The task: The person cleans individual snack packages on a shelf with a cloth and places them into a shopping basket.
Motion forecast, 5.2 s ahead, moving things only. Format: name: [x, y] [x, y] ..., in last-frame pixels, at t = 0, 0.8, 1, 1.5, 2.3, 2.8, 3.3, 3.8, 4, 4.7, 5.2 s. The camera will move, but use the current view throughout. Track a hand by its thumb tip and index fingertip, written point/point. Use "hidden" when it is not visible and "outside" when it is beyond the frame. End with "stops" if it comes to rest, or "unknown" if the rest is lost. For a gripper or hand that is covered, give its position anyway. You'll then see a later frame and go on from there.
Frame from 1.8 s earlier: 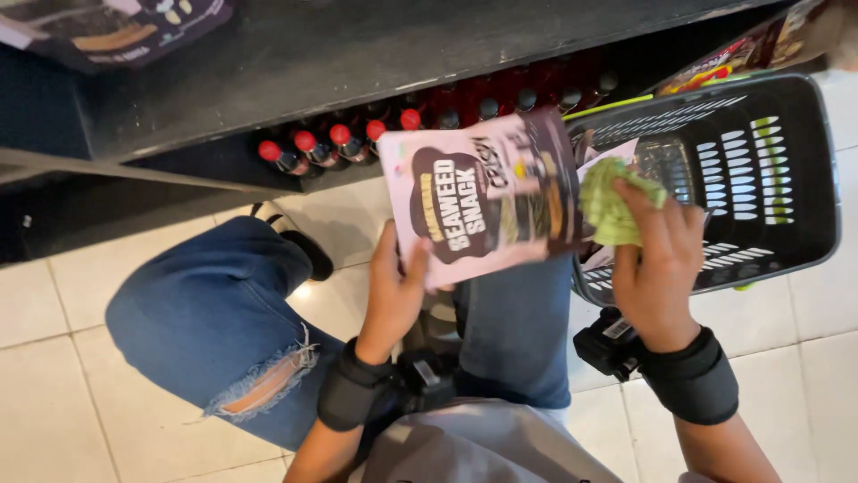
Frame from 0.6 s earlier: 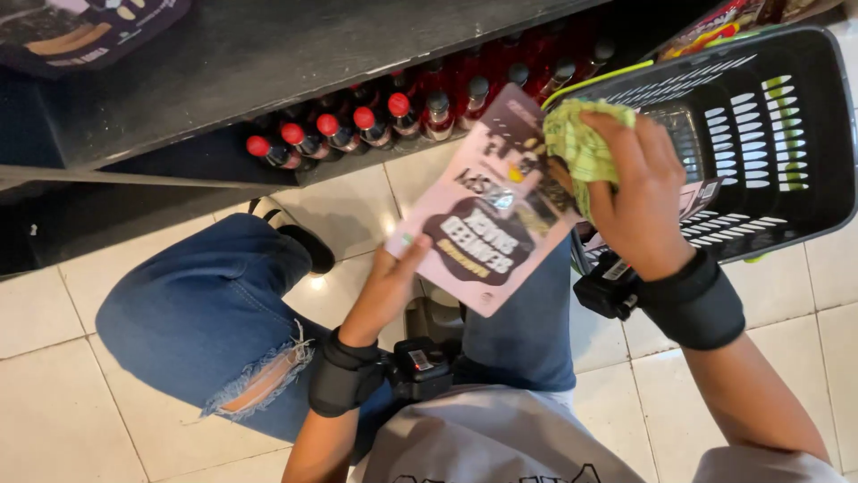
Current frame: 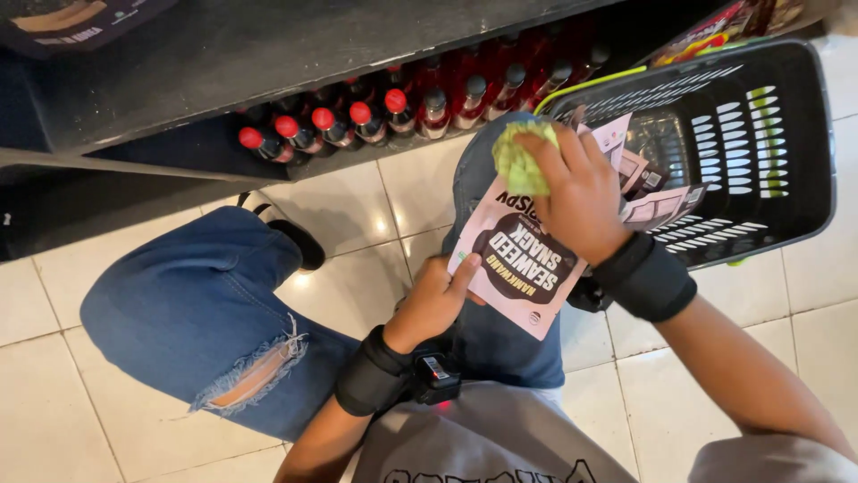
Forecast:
green cleaning cloth: [523, 157] [566, 132] [672, 110] [609, 189] [499, 250] [575, 161] [594, 157] [474, 232] [518, 174] [516, 194] [545, 244]
pink seaweed snack pouch: [530, 241] [531, 233] [522, 192] [499, 200] [511, 178] [515, 146] [545, 139] [513, 173] [485, 211] [508, 222] [566, 176]
left hand: [478, 256]/[487, 263] [474, 251]/[485, 259] [456, 249]/[471, 241] [470, 282]/[504, 244] [464, 240]/[427, 208] [478, 179]/[461, 133] [501, 167]/[516, 136] [470, 253]/[463, 237] [458, 272]/[449, 257] [477, 286]/[463, 274] [547, 251]/[543, 236]
right hand: [541, 194]/[513, 147] [583, 164]/[563, 124] [672, 129]/[660, 94] [638, 209]/[633, 155] [538, 263]/[499, 225] [592, 186]/[574, 142] [609, 176]/[595, 133] [519, 229]/[483, 190] [538, 209]/[502, 171] [543, 218]/[506, 179] [560, 269]/[549, 223]

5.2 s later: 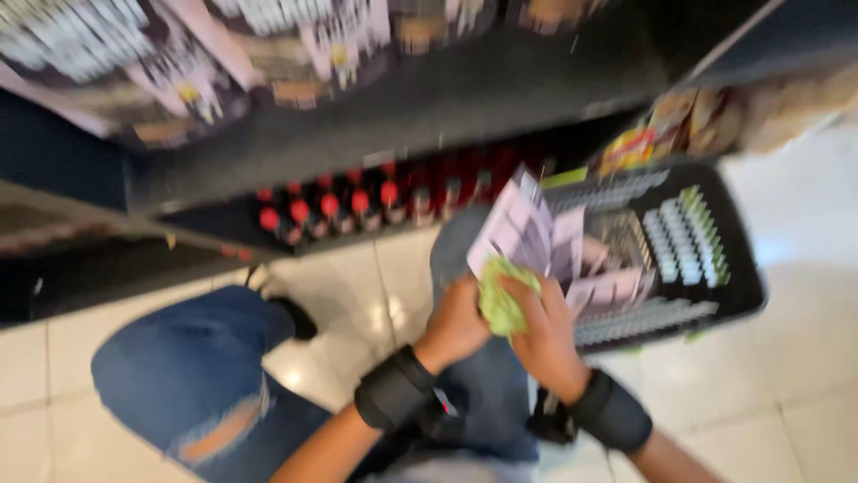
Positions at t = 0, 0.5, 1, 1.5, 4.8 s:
green cleaning cloth: [504, 295] [646, 247] outside outside [584, 227]
pink seaweed snack pouch: [516, 239] [604, 271] [611, 260] stops
pink seaweed snack pouch: [556, 13] [556, 13] outside [586, 2] [504, 269]
left hand: [508, 303]/[505, 291] [611, 265]/[594, 241] outside outside [464, 311]/[451, 305]
right hand: [519, 318]/[505, 276] [651, 269]/[650, 226] outside outside [592, 227]/[584, 205]

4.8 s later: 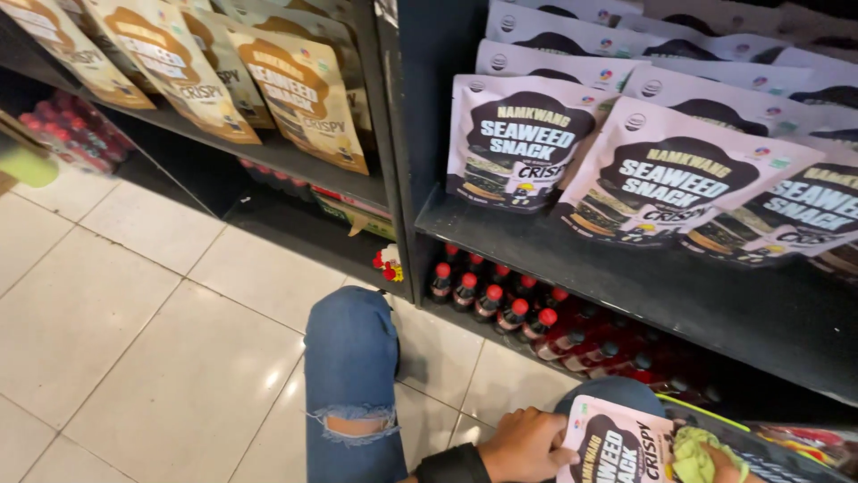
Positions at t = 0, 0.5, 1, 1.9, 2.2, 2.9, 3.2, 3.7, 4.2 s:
green cleaning cloth: [700, 456] [675, 472] outside [656, 475] [587, 452] [622, 458] [665, 471] outside [805, 372]
pink seaweed snack pouch: [622, 445] [712, 442] outside [592, 482] [604, 478] [587, 476] outside outside hidden
pink seaweed snack pouch: [670, 177] [670, 177] [670, 177] [670, 177] [670, 177] [670, 177] [670, 177] [670, 177] [711, 162]
left hand: [575, 460]/[560, 443] [607, 445]/[612, 445] [547, 482]/[563, 482] [563, 459]/[555, 450] [554, 455]/[549, 448] [552, 454]/[541, 449] [606, 468]/[606, 451] outside [733, 163]/[789, 89]

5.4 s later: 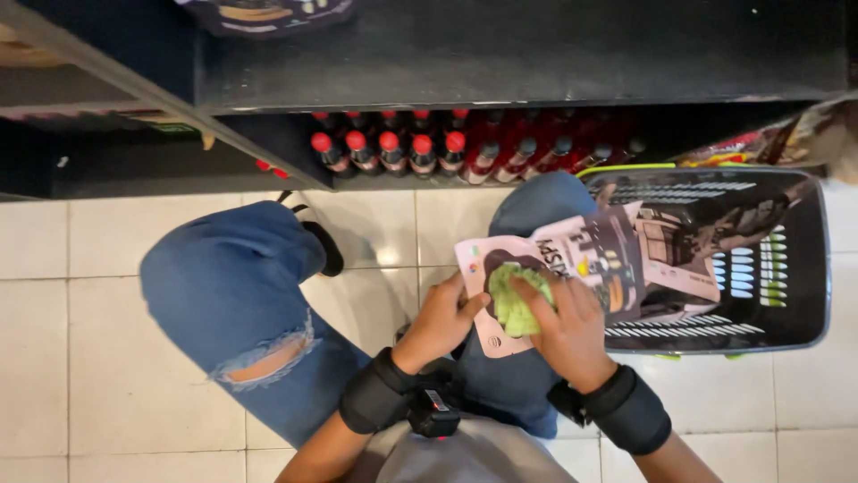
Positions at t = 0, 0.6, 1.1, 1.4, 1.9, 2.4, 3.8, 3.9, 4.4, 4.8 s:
green cleaning cloth: [517, 298] [505, 286] [582, 224] [495, 298] [574, 262] [614, 253] [522, 274] [554, 243] [492, 285] [589, 196]
pink seaweed snack pouch: [552, 278] [553, 270] [541, 274] [550, 263] [537, 267] [534, 266] [546, 241] [541, 242] [547, 239] [536, 248]
right hand: [531, 316]/[517, 278] [534, 301]/[506, 263] [593, 237]/[587, 206] [520, 312]/[502, 272] [577, 281]/[584, 242] [608, 279]/[619, 238] [541, 291]/[523, 254] [563, 272]/[549, 230] [522, 290]/[501, 259] [590, 227]/[586, 187]

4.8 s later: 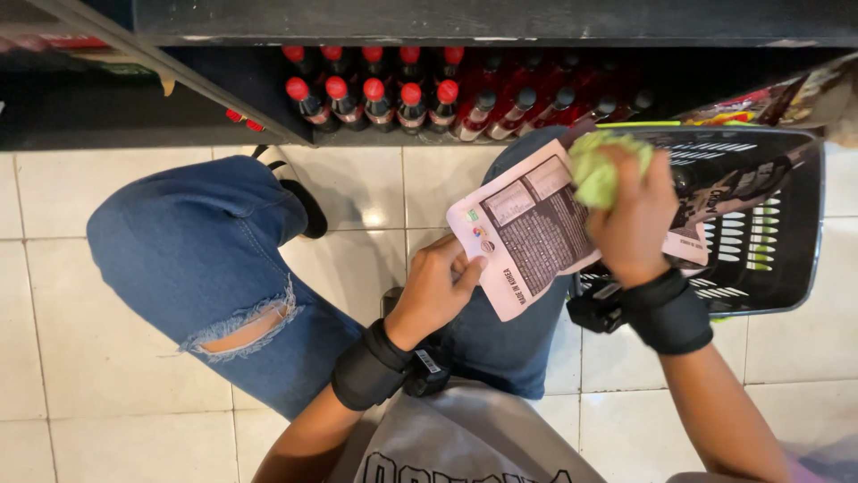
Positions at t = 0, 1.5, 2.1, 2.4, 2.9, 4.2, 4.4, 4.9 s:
green cleaning cloth: [603, 166] [644, 266] [777, 161] outside outside [516, 272] [557, 256] [536, 264]
pink seaweed snack pouch: [543, 221] [650, 238] hidden hidden hidden hidden hidden hidden
pink seaweed snack pouch: hidden hidden outside outside [778, 47] [558, 239] [553, 250] [562, 258]
left hand: [483, 261]/[474, 255] [620, 260]/[619, 232] [734, 120]/[749, 86] outside outside [497, 226]/[482, 236] [494, 242]/[479, 249] [513, 270]/[490, 273]
right hand: [602, 200]/[602, 156] [631, 269]/[650, 239] [775, 168]/[819, 120] outside outside [534, 290]/[517, 247] [554, 281]/[543, 247] [551, 277]/[549, 234]

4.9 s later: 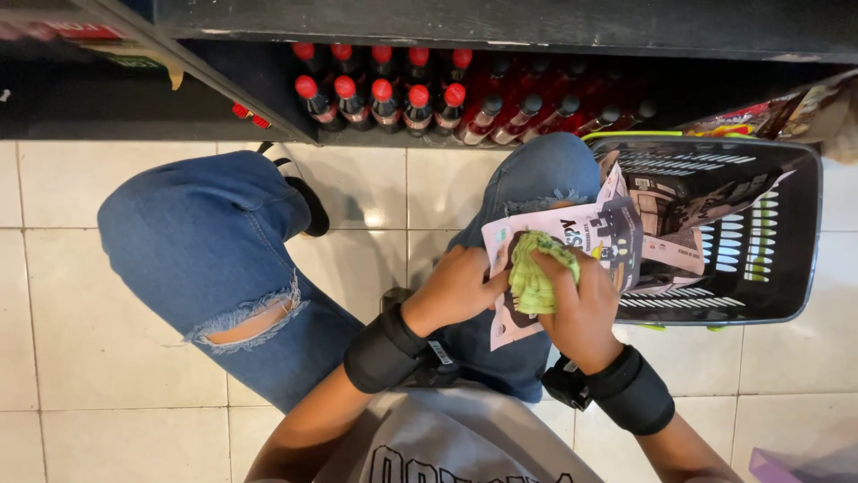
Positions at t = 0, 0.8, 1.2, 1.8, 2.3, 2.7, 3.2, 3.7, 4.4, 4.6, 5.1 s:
green cleaning cloth: [539, 271] [519, 284] [608, 233] [599, 264] [725, 244] [596, 226] [534, 272] [555, 243] [564, 230] [518, 277] [572, 256]
pink seaweed snack pouch: [563, 266] [559, 261] [547, 265] [550, 248] [559, 227] [558, 248] [568, 244] [553, 248] [542, 250] [553, 242] [546, 251]
left hand: [516, 276]/[493, 279] [500, 278]/[481, 289] [505, 277]/[491, 288] [510, 271]/[498, 270] [499, 262]/[538, 241] [484, 258]/[480, 246] [496, 264]/[484, 266] [514, 281]/[499, 282] [500, 280]/[493, 278] [495, 280]/[485, 282] [508, 283]/[505, 276]
right hand: [552, 284]/[553, 242] [531, 298]/[532, 257] [587, 257]/[608, 223] [572, 278]/[589, 254] [716, 244]/[764, 234] [593, 253]/[599, 209] [535, 290]/[533, 255] [566, 265]/[572, 221] [573, 256]/[578, 209] [522, 287]/[527, 253] [563, 277]/[591, 234]

